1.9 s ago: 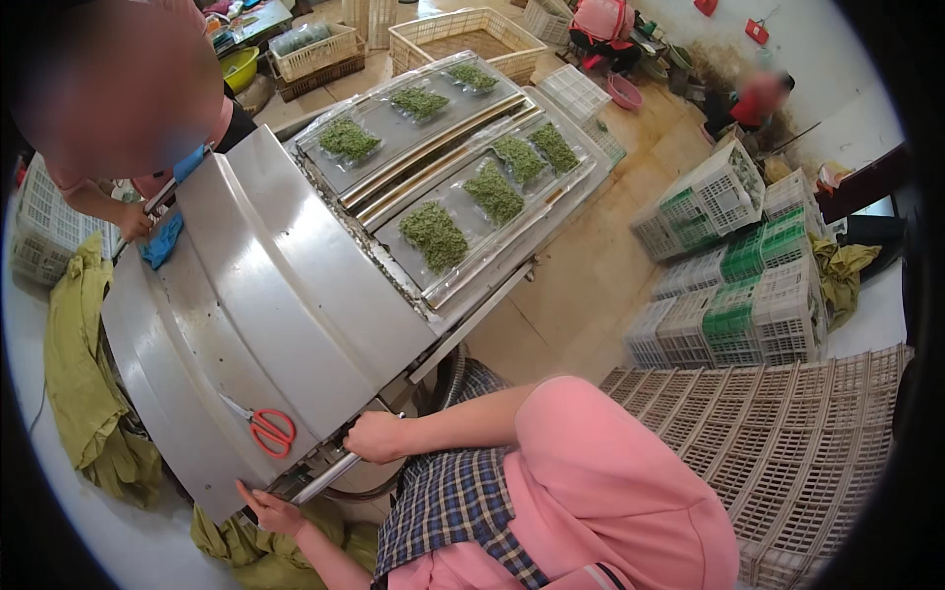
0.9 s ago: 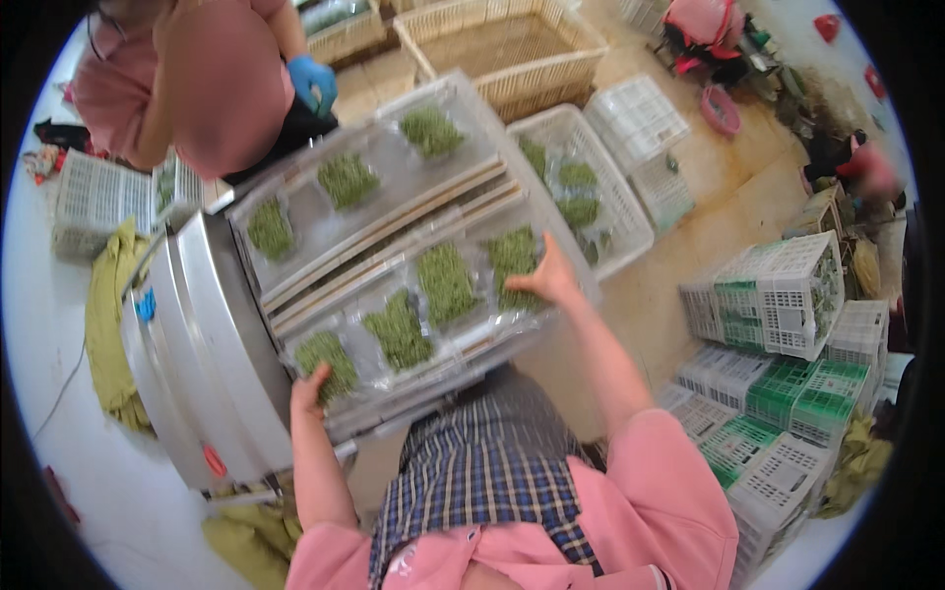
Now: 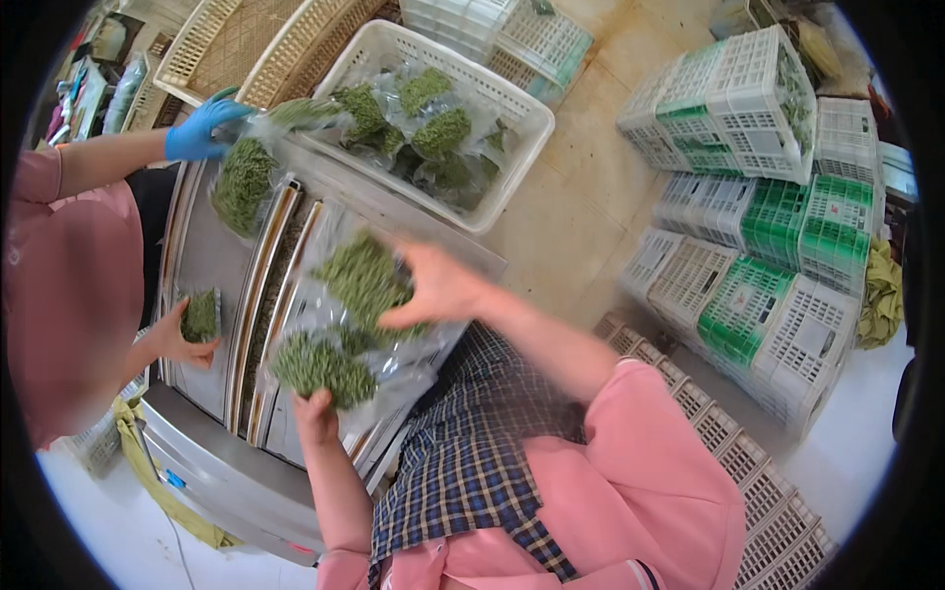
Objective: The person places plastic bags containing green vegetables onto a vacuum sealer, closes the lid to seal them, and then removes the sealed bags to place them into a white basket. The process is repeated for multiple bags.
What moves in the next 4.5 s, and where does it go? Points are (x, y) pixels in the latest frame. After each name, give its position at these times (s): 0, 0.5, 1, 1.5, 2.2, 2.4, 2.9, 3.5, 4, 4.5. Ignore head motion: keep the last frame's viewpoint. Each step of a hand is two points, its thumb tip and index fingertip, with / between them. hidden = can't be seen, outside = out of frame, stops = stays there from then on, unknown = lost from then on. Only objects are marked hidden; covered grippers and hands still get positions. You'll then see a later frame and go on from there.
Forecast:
sealed bag of greens: (320, 370) (462, 148) (497, 166) (504, 158) (513, 160) (531, 164) (518, 128) stops
sealed bag of greens: (359, 344) (449, 150) (440, 131) stops
sealed bag of greens: (384, 310) (502, 135) (500, 158) (500, 158) (500, 158) (500, 158) (504, 153) (516, 143) (504, 156) hidden
sealed bag of greens: (362, 274) (517, 143) (600, 183) (544, 260) (539, 283) (542, 284) (544, 288) (541, 279) (548, 262) (487, 132)
left hand: (324, 396)/(302, 358) (427, 177)/(427, 151) (464, 184)/(467, 163) (464, 206)/(475, 154) (428, 190)/(462, 173) (449, 189)/(481, 178) (506, 167)/(494, 140) (514, 148)/(508, 129) (428, 175)/(436, 157) (430, 129)/(433, 107)
right hand: (389, 323)/(367, 232) (505, 160)/(524, 125) (606, 189)/(621, 187) (548, 265)/(561, 261) (546, 289)/(555, 286) (547, 290)/(557, 287) (551, 291)/(561, 289) (548, 282)/(558, 278) (555, 267)/(568, 261) (530, 153)/(548, 146)

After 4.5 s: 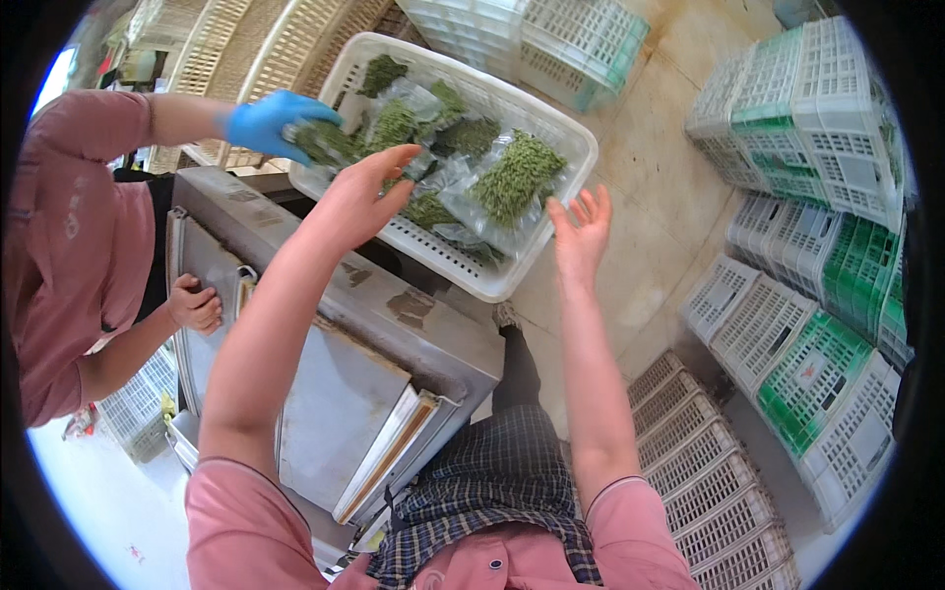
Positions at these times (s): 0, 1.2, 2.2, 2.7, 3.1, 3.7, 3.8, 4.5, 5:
left hand: (409, 190)/(415, 157) (355, 440)/(321, 429) (359, 441)/(329, 430) (360, 439)/(330, 428) (360, 439)/(330, 428) (360, 440)/(330, 429) (359, 440)/(330, 429) (359, 433)/(331, 423) (290, 452)/(278, 443)
right hand: (556, 206)/(583, 190) (391, 340)/(378, 291) (404, 331)/(391, 283) (406, 324)/(395, 278) (409, 321)/(400, 276) unknown

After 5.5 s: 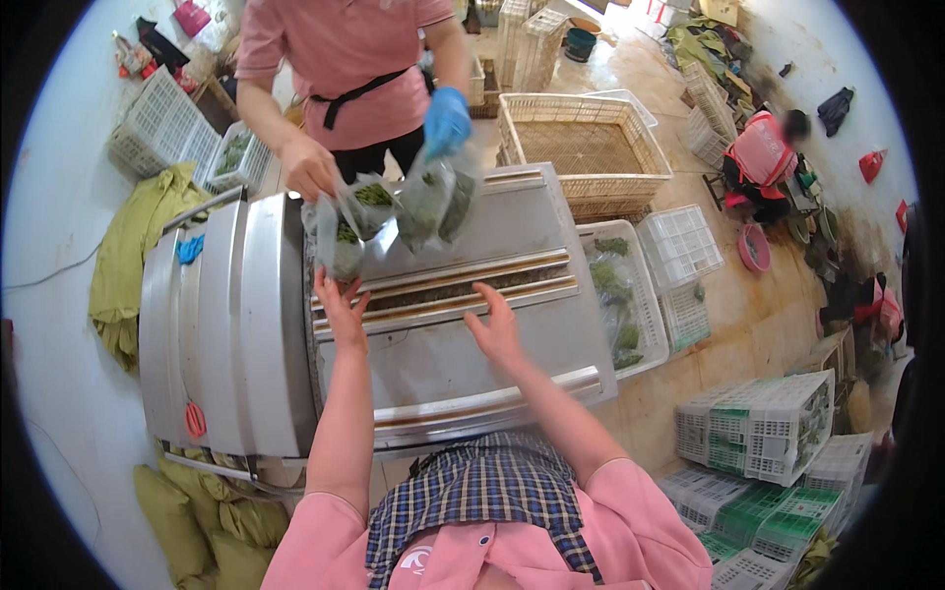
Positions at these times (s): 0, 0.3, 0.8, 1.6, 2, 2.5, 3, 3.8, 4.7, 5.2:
unsealed bag of greens: (341, 240) (341, 240) (396, 285) (360, 368) (361, 362) (359, 375) stops
unsealed bag of greens: hidden (489, 269) (489, 269) (489, 269) (489, 269) (489, 269) (489, 269) (492, 272) (451, 370) (439, 327)
left hand: (327, 281)/(327, 269) (364, 305)/(377, 311) (380, 305)/(383, 311) (337, 386)/(345, 373) (339, 390)/(336, 372) (346, 408)/(331, 387) (371, 427)/(353, 398) (445, 324)/(456, 327) (413, 387)/(420, 386) (402, 359)/(405, 334)
right hand: (468, 315)/(479, 285) (471, 315)/(482, 297) (469, 345)/(467, 339) (406, 361)/(401, 349) (407, 389)/(408, 369) (414, 414)/(416, 407) (442, 433)/(441, 429) (511, 289)/(547, 276) (476, 390)/(474, 388) (492, 354)/(486, 330)

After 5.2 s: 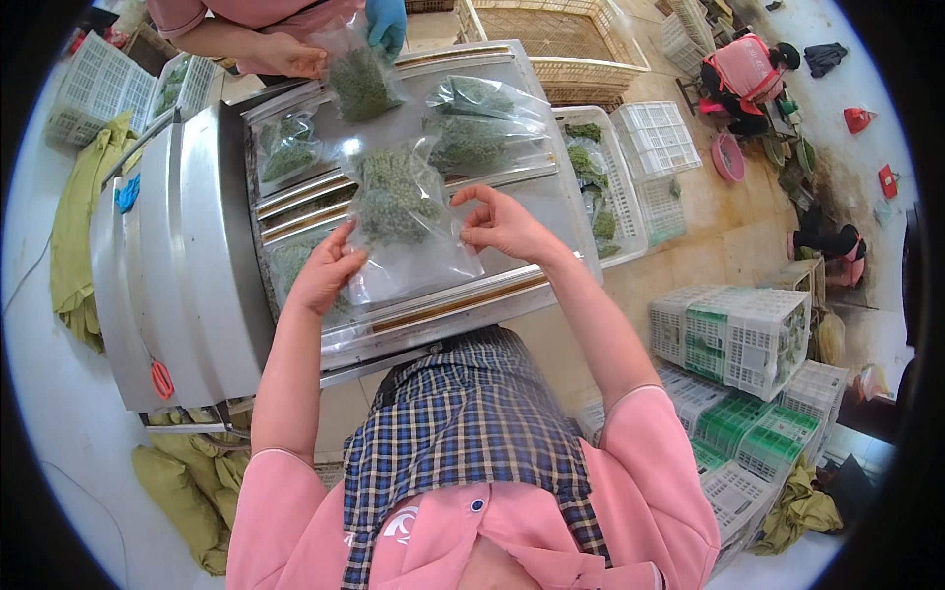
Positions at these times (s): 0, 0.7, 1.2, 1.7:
unsealed bag of greens: (402, 209) (411, 225) (409, 249) (409, 249)
unsealed bag of greens: (471, 145) (471, 145) (471, 145) (467, 165)
left hand: (364, 255)/(365, 227) (383, 284)/(381, 250) (367, 301)/(370, 279) (457, 194)/(461, 197)
right hand: (465, 238)/(457, 212) (467, 265)/(469, 255) (495, 227)/(505, 222) (498, 209)/(516, 184)

